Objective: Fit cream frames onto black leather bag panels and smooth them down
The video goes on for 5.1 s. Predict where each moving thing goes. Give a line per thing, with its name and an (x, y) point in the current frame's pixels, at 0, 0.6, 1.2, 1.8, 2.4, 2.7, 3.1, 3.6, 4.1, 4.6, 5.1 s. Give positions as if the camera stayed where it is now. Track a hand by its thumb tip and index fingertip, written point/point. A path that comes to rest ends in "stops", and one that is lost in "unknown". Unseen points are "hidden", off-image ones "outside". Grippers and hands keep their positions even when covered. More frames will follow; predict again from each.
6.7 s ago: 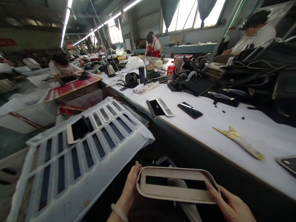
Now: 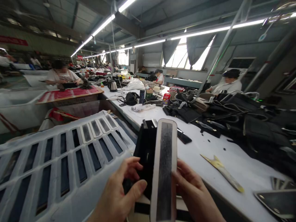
black leather bag with cream-rimmed opening: (146, 207) (146, 207) (146, 207) outside outside outside outside outside outside outside outside
cream-framed oblong panel with black flap: (164, 170) (182, 169) (175, 183) (168, 200) (159, 213) (157, 210) (161, 212) (166, 209) (168, 207) (169, 211) (170, 212)
left hand: (145, 184)/(144, 168) (186, 195)/(186, 193) (141, 181)/(140, 172) (145, 204)/(148, 200) unknown
right hand: (172, 169)/(164, 160) (186, 194)/(189, 153) (190, 204)/(181, 169) (193, 215)/(165, 201) outside/(154, 201) outside/(153, 197) (160, 217)/(152, 209) (147, 212)/(139, 212) (141, 214)/(135, 213) (140, 211)/(133, 210) (140, 214)/(135, 202)

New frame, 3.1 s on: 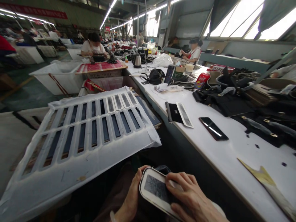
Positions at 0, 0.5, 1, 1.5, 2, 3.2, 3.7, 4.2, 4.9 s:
black leather bag with cream-rimmed opening: (160, 205) (166, 201) (171, 203) (171, 208) (169, 208) (170, 204) (170, 194) (171, 190) (173, 194)
cream-framed oblong panel with black flap: (173, 199) (180, 198) (182, 198) (183, 201) (183, 202) (186, 200) (180, 196) (183, 197) (182, 198)
left hand: (138, 168)/(150, 168) (138, 168)/(149, 167) (140, 169)/(150, 167) (139, 171)/(149, 166) (139, 172)/(147, 166) (146, 173)/(149, 162) outside unknown
right hand: (173, 204)/(164, 192) (159, 191)/(151, 188) (151, 189)/(146, 186) (151, 187)/(145, 183) (150, 189)/(147, 178) (156, 185)/(156, 182) (215, 204)/(197, 203) (215, 197)/(196, 194) outside/(211, 219)

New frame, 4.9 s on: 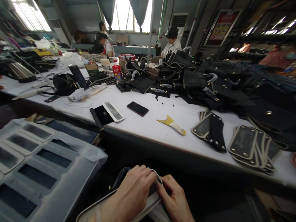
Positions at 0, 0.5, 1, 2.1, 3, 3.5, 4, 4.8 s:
black leather bag with cream-rimmed opening: (127, 199) (135, 198) (135, 201) (131, 197) (122, 202) (126, 192) (125, 194) (124, 209)
cream-framed oblong panel with black flap: (125, 204) (132, 197) (130, 198) (130, 198) (123, 203) (130, 194) (127, 198) (127, 208)
left hand: (147, 184)/(156, 184) (153, 174)/(158, 170) (151, 174)/(159, 176) (148, 175)/(157, 176) (128, 188)/(135, 177) (137, 183)/(144, 173) (141, 185)/(147, 176) unknown
right hand: (157, 181)/(153, 186) (158, 177)/(157, 189) (157, 184)/(153, 181) (152, 181)/(158, 176) unknown

